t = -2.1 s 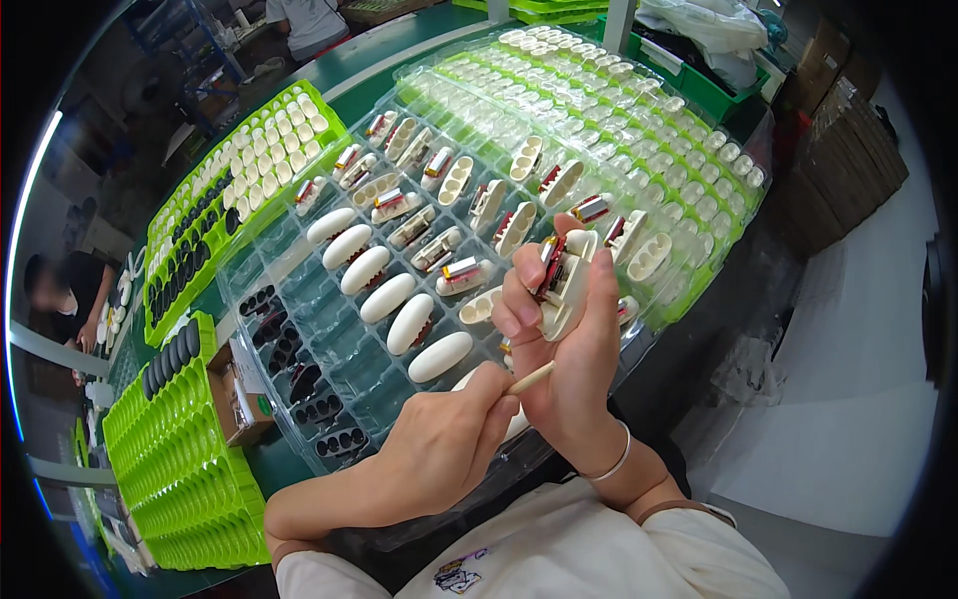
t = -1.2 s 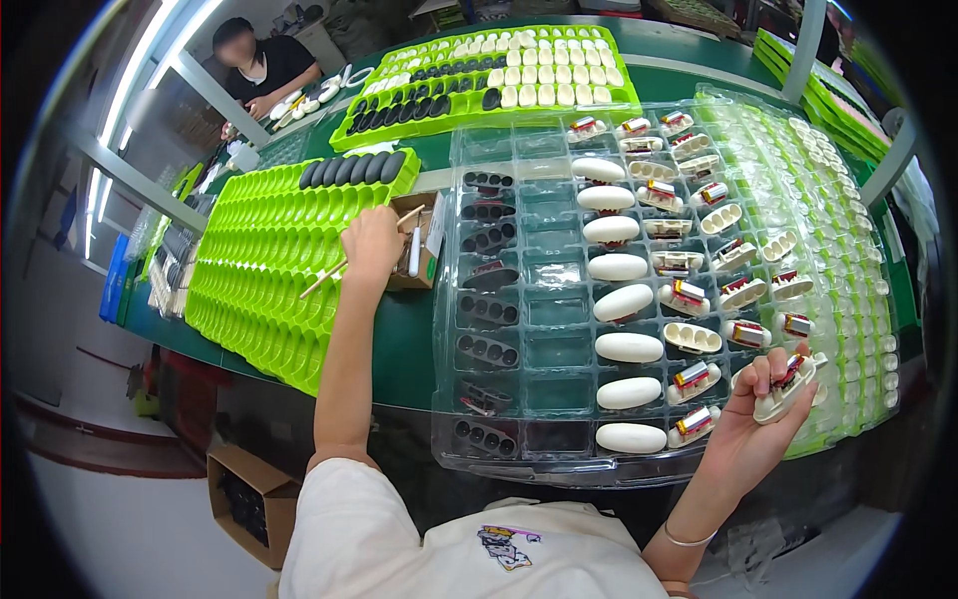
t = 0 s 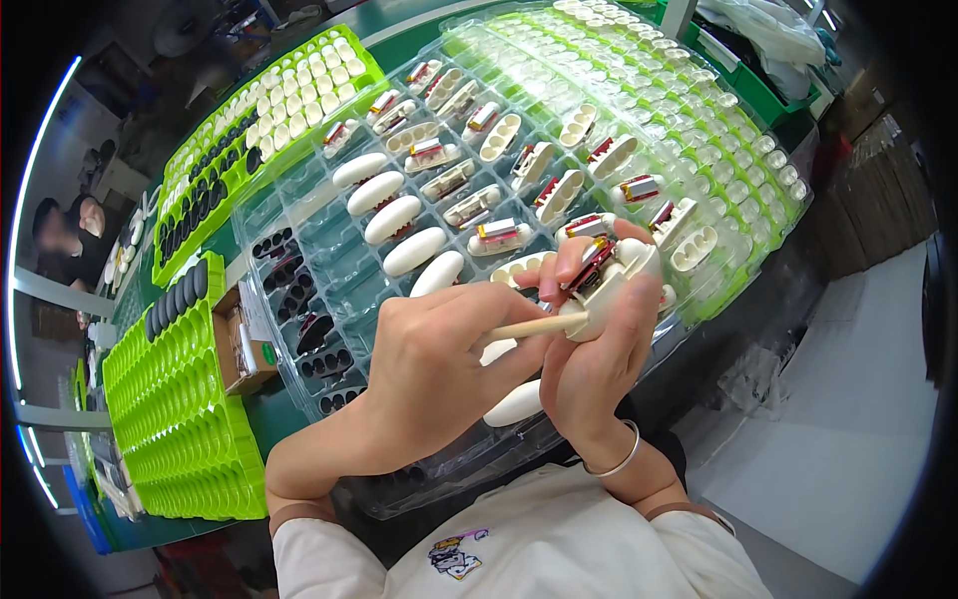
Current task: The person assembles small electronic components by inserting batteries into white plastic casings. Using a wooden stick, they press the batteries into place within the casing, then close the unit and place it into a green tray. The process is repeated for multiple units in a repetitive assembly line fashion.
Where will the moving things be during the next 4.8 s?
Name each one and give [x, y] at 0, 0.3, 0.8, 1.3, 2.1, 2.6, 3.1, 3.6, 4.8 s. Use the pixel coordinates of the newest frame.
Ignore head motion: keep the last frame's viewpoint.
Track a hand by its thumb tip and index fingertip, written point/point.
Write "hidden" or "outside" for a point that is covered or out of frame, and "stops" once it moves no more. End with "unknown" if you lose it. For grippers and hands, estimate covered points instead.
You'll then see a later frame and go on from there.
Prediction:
wooden stick: [501, 332] [501, 328] [515, 364] [510, 281] [560, 347] [561, 348] [567, 347] [591, 346] [586, 358]
white casing with battery and circuit board: [608, 282] [594, 281] [573, 274] [561, 276] [634, 269] [638, 272] [624, 290] [628, 294] [631, 307]
left hand: [534, 325]/[535, 319] [533, 332]/[522, 324] [572, 340]/[553, 323] [557, 328]/[517, 279] [548, 366]/[565, 323] [547, 367]/[561, 314] [556, 368]/[569, 332] [568, 377]/[576, 348] [572, 386]/[575, 349]
right hand: [647, 273]/[615, 221] [627, 272]/[602, 221] [621, 251]/[568, 229] [602, 248]/[552, 229] [689, 250]/[639, 195] [697, 258]/[648, 199] [683, 282]/[625, 231] [693, 287]/[647, 242] [693, 307]/[648, 248]

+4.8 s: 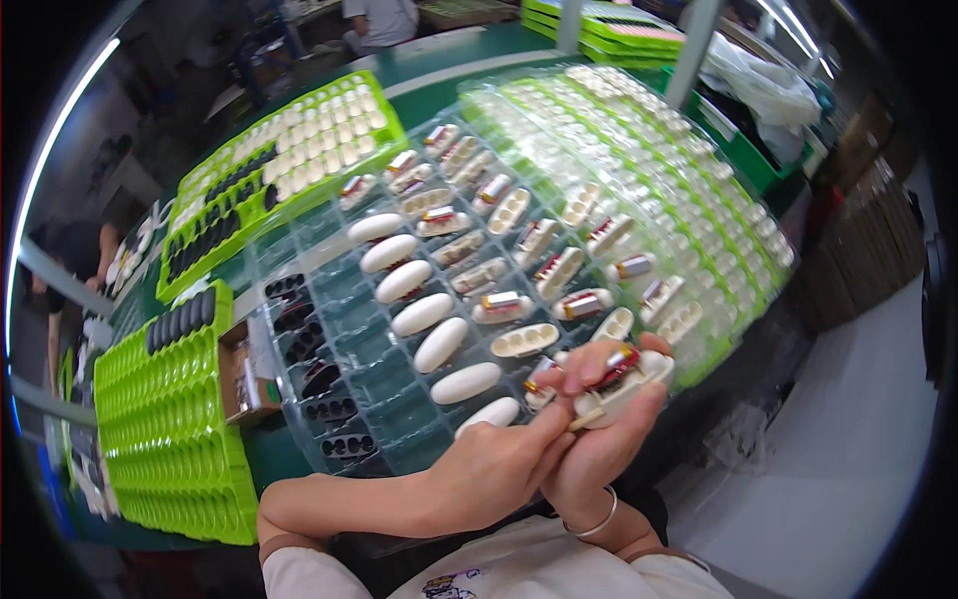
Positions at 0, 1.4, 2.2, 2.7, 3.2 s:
wooden stick: [578, 424] [562, 410] [568, 422] [474, 342] [478, 322]
white casing with battery and circuit board: [620, 383] [608, 366] [625, 379] [573, 357] [558, 347]
left hand: [563, 447]/[568, 416] [552, 429]/[559, 406] [559, 442]/[568, 426] [532, 391]/[530, 337] [526, 371]/[518, 317]
right hand: [673, 384]/[639, 332] [655, 352]/[617, 304] [684, 384]/[637, 318] [578, 399]/[604, 305] [582, 371]/[565, 320]

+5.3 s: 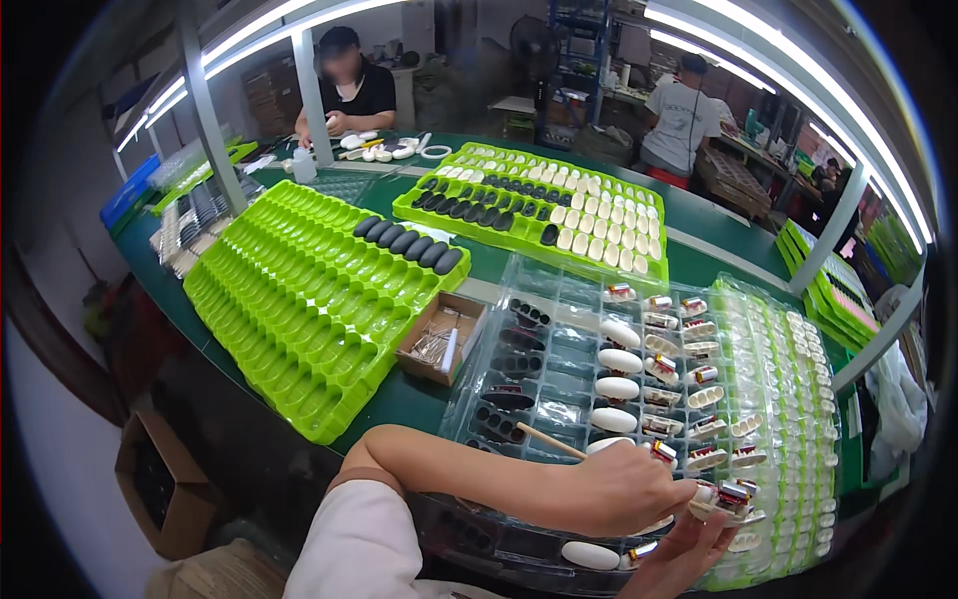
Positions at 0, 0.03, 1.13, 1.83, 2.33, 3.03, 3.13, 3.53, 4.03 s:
wooden stick: [584, 457] [583, 455] [587, 454] [585, 456] [584, 459] [586, 460] [583, 461] [609, 467] [609, 480]
white casing with battery and circuit board: [720, 502] [719, 499] [723, 505] [720, 503] [719, 505] [719, 505] [718, 505] [728, 516] [737, 519]
right hand: [724, 513]/[734, 500] [724, 512]/[731, 500] [731, 513]/[724, 508] [725, 515]/[726, 508] [722, 520]/[729, 508] [721, 523]/[731, 506] [719, 522]/[732, 504] [729, 529]/[748, 516] [735, 529]/[752, 518]

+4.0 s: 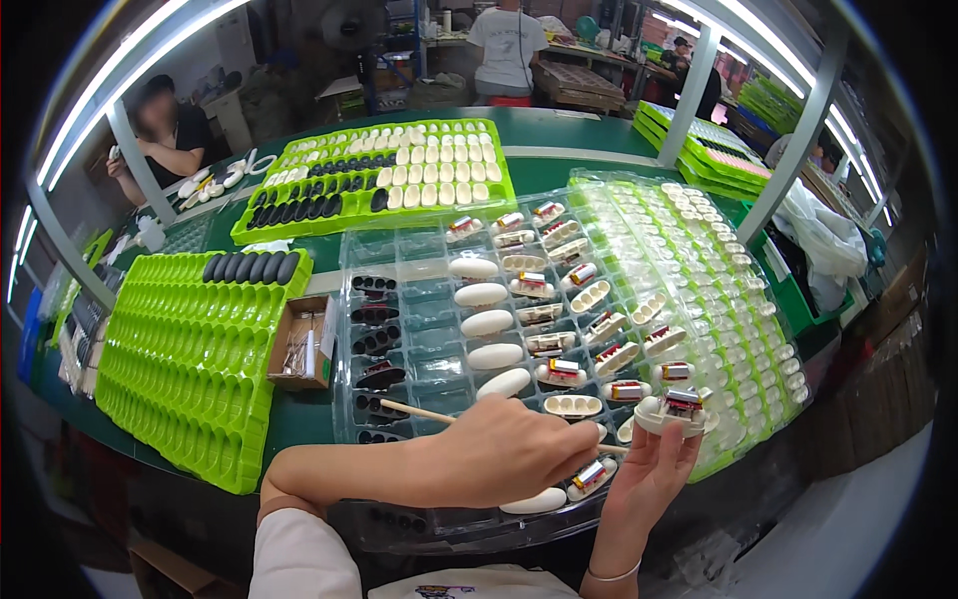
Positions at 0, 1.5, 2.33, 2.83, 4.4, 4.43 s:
wooden stick: [494, 428] [469, 409] [468, 408] [465, 406] [515, 416] [513, 416]
white casing with battery and circuit board: [674, 413] [655, 414] [653, 412] [651, 411] [636, 414] [635, 413]
left hand: [586, 451]/[561, 444] [592, 434]/[569, 425] [594, 433]/[567, 424] [589, 430]/[567, 420] [569, 427]/[564, 424] [568, 427]/[564, 424]

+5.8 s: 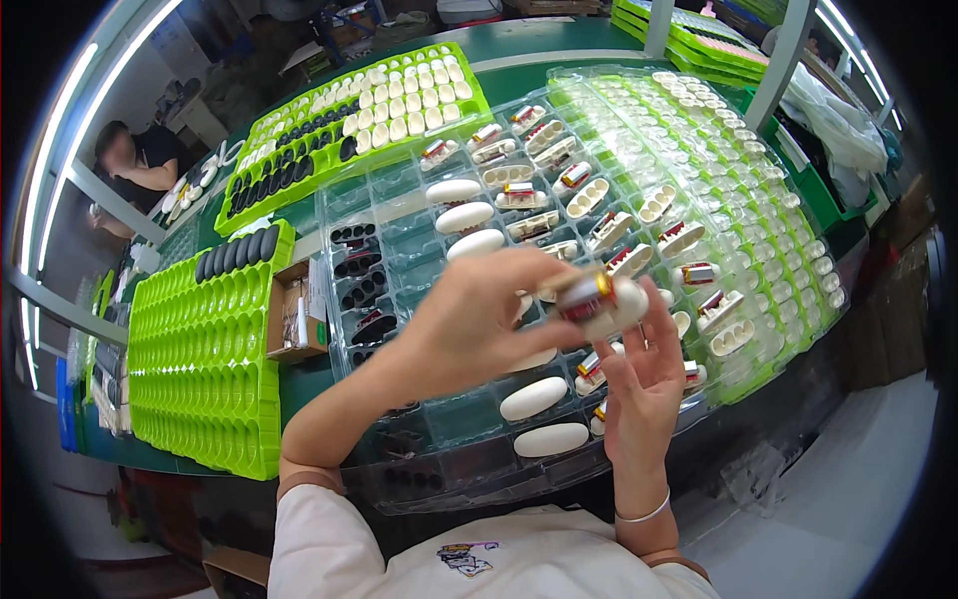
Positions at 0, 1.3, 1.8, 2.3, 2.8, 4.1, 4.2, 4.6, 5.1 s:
wooden stick: [557, 285] hidden [372, 194] [430, 273] [495, 359] [492, 291] [492, 291] [467, 371] [461, 358]
white casing with battery and circuit board: [602, 302] [415, 127] [440, 199] [527, 288] [584, 377] [574, 310] [578, 314] [579, 342] [578, 364]
white oval lid: hidden hidden [812, 245] [798, 202] [612, 295] [626, 343] [625, 336] [636, 345] [629, 367]
left hand: [570, 338]/[582, 280] [425, 132]/[408, 126] [435, 214]/[424, 185] [505, 314]/[512, 263] [544, 386]/[572, 361] [568, 325]/[555, 299] [570, 332]/[558, 301] [556, 345]/[580, 326] [540, 364]/[570, 398]
right hand: [603, 355]/[639, 286] [820, 277]/[823, 263] [815, 258]/[812, 238] [800, 204]/[798, 204] [618, 296]/[595, 279] [600, 376]/[628, 286] [601, 364]/[627, 284] [645, 364]/[619, 298] [621, 398]/[613, 328]

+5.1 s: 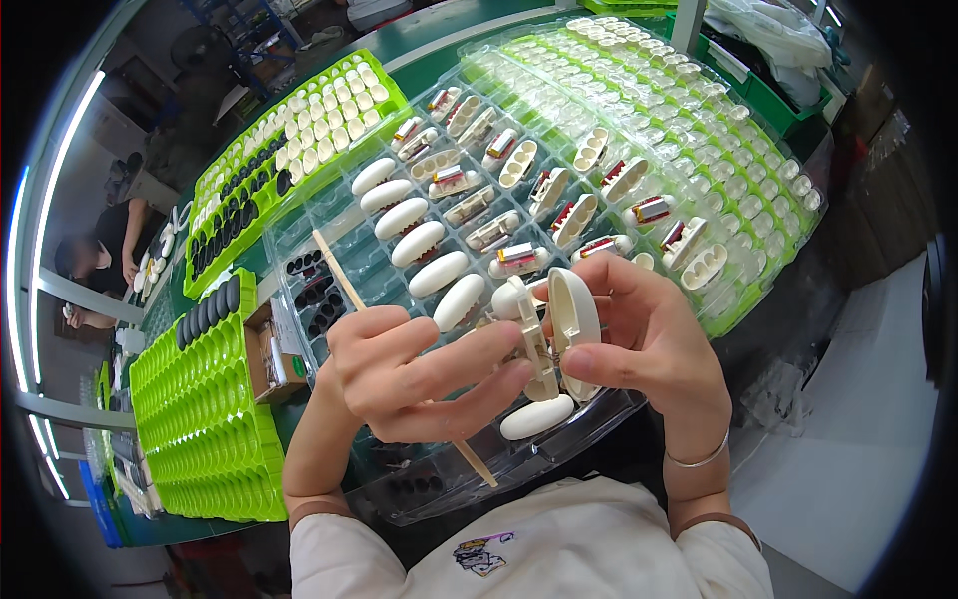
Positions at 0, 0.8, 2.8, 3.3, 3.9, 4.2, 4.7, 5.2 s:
wooden stick: [404, 359] [418, 343] [223, 397] [244, 370] [492, 324] [490, 314] [512, 329] [565, 345]
white casing with battery and circuit board: [525, 337] [532, 305] [555, 309] [557, 308] [563, 295] [563, 295] [572, 293] [616, 281]
white oval lid: [573, 329] [576, 300] [570, 292] [576, 291] [589, 281] [589, 285] [595, 283] [645, 267]
left hand: [491, 346]/[520, 375] [510, 365]/[514, 246] [246, 343]/[244, 345] [266, 341]/[257, 347] [523, 333]/[513, 327] [527, 330]/[515, 327] [560, 339]/[525, 319] [552, 361]/[547, 343]
right hand: [566, 365]/[550, 291] [558, 334]/[560, 269] [567, 286]/[540, 237] [573, 284]/[549, 238] [578, 272]/[580, 233] [577, 274]/[585, 234] [592, 274]/[581, 229] [648, 257]/[642, 209]

